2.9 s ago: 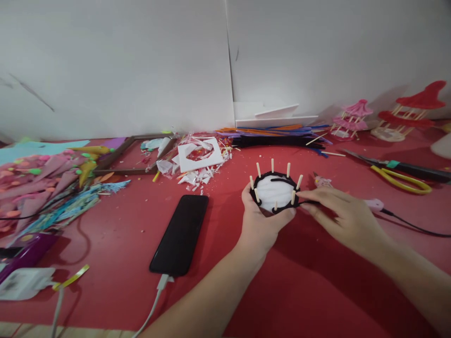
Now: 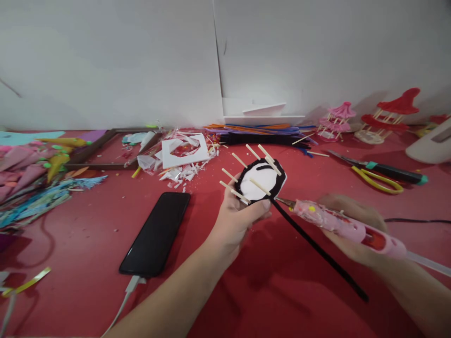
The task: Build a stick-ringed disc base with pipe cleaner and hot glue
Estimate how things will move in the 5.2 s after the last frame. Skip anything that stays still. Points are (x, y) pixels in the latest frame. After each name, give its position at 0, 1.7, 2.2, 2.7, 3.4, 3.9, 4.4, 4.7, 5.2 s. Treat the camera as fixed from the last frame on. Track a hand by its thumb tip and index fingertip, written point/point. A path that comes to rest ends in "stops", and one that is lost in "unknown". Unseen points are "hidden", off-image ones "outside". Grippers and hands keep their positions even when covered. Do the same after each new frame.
white disc base ringed with wooden sticks: (259, 181) (262, 184) (263, 184) (261, 184) (252, 185) (260, 189) (271, 194) (272, 196) (276, 198)
black pipe cleaner: (317, 247) (320, 251) (320, 253) (319, 252) (289, 219) (305, 204) (303, 203) (305, 204) (308, 206)
pink hot glue gun: (345, 226) hidden (356, 211) (335, 200) (311, 186) stops
left hand: (272, 202)/(246, 176) (276, 205)/(248, 177) (276, 205)/(250, 179) (275, 205)/(248, 179) (272, 201)/(236, 176) (281, 209)/(244, 177) (287, 221)/(257, 179) (287, 221)/(257, 179) (291, 227)/(263, 180)

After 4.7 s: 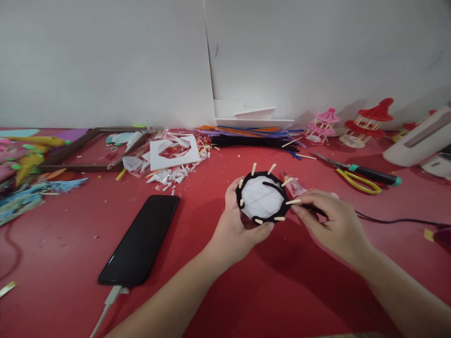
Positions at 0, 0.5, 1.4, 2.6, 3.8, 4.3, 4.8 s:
white disc base ringed with wooden sticks: (261, 198) (265, 200) (275, 192) (283, 181) (288, 178) (292, 175) (292, 175)
black pipe cleaner: (293, 206) (296, 208) (294, 214) (295, 200) (298, 196) (303, 193) (303, 193)
left hand: (275, 223)/(248, 181) (279, 229)/(253, 182) (276, 225)/(243, 173) (264, 204)/(254, 194) (256, 200)/(258, 199) (271, 214)/(259, 210) (268, 220)/(261, 209)
right hand: (297, 205)/(293, 206) (297, 208)/(294, 209) (295, 219)/(291, 211) (304, 204)/(304, 194) (306, 200)/(306, 190) (311, 198)/(312, 188) (313, 198)/(315, 187)

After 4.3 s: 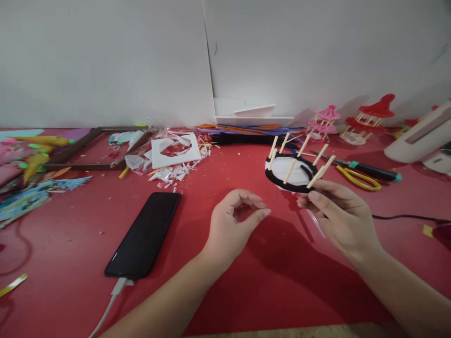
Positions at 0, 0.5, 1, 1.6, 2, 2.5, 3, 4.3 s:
white disc base ringed with wooden sticks: (291, 172) (291, 172) (291, 172) (293, 173) (293, 172) (297, 169) (282, 180) (265, 193)
black pipe cleaner: (302, 190) (302, 190) (302, 189) (303, 189) (302, 188) (308, 185) (290, 197) (281, 218)
left hand: (270, 210)/(258, 206) (267, 215)/(261, 205) (259, 203)/(266, 209) (234, 190)/(233, 180) (276, 289)/(280, 246) (254, 201)/(250, 179) (259, 193)/(241, 167) (279, 226)/(244, 178)
right hand: (310, 194)/(311, 185) (312, 194)/(314, 184) (311, 195)/(314, 185) (313, 194)/(313, 183) (312, 192)/(313, 183) (316, 190)/(316, 181) (298, 200)/(295, 193) (288, 220)/(285, 213)

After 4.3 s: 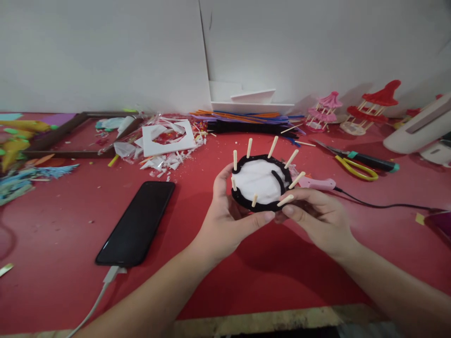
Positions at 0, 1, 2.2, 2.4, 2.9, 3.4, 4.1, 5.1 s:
white disc base ringed with wooden sticks: (260, 182) (272, 171) (256, 185) (257, 187) (258, 191) (255, 186) (260, 184) (286, 160)
black pipe cleaner: (276, 207) (288, 186) (276, 206) (277, 209) (277, 216) (283, 207) (281, 204) (301, 184)
left hand: (274, 214)/(238, 167) (245, 184)/(235, 175) (283, 221)/(250, 173) (278, 215)/(264, 184) (275, 217)/(267, 190) (261, 205)/(245, 174) (280, 229)/(259, 169) (255, 200)/(261, 207)
right hand: (283, 209)/(281, 202) (298, 187)/(297, 180) (285, 207)/(288, 203) (285, 211)/(288, 205) (285, 217)/(290, 213) (288, 207)/(292, 199) (286, 203)/(282, 195) (307, 184)/(307, 181)

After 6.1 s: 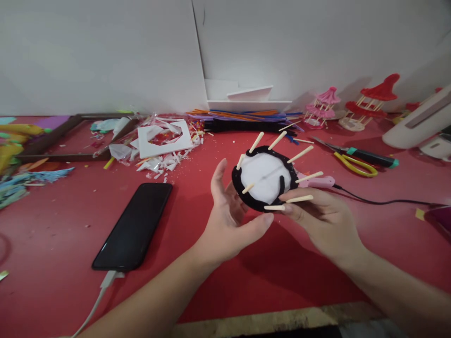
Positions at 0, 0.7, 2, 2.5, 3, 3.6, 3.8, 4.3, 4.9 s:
white disc base ringed with wooden sticks: (264, 178) (263, 184) (251, 178) (243, 172) (232, 166) (236, 168) stops
black pipe cleaner: (279, 205) (278, 205) (285, 204) (278, 191) (269, 182) (272, 186) (275, 186) (276, 185) (271, 185)
pink hot glue gun: (309, 181) (309, 181) (309, 181) (309, 181) (346, 170) (313, 206) (314, 206) (317, 205) (323, 200)
left hand: (273, 215)/(228, 159) (273, 214)/(240, 165) (260, 202)/(234, 171) (252, 193)/(222, 164) (247, 189)/(209, 159) (249, 190)/(215, 164) (249, 189)/(216, 164) stops
right hand: (279, 207)/(279, 201) (282, 204)/(277, 198) (286, 209)/(291, 209) (321, 189)/(314, 158) (327, 182)/(323, 177) (306, 202)/(306, 198) (307, 202)/(305, 197) (307, 201)/(311, 202) (314, 199)/(321, 203)

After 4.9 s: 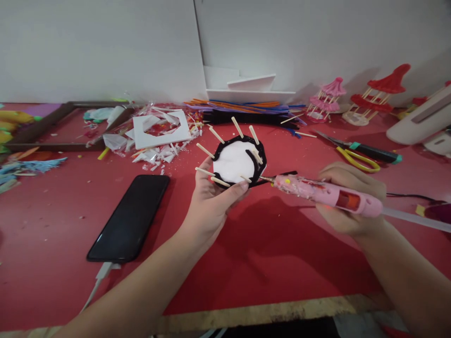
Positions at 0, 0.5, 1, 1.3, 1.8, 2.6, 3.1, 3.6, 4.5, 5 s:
white disc base ringed with wooden sticks: (238, 162) (239, 163) (239, 164) (240, 166) (245, 170) (256, 177) (260, 180) (263, 185) (267, 180) (265, 182)
black pipe cleaner: (271, 178) (268, 180) (276, 179) (276, 183) (281, 190) (287, 191) (290, 192) (291, 202) (285, 208) (287, 209)
pink hot glue gun: (326, 193) (333, 188) (309, 175) (299, 170) stops
left hand: (249, 182)/(217, 154) (249, 183)/(219, 155) (247, 183)/(220, 156) (249, 183)/(223, 158) (253, 188)/(226, 163) (265, 198)/(235, 165) (268, 202)/(241, 165) (257, 203)/(246, 164) (266, 211)/(222, 152) unknown
right hand: (315, 193)/(322, 197) (321, 192)/(325, 193) (318, 180)/(310, 169) (292, 187)/(290, 175) (295, 193)/(294, 190) (295, 188)/(295, 190) (295, 192)/(294, 192) (291, 203)/(283, 192) (288, 208)/(283, 202) (287, 209)/(279, 204)

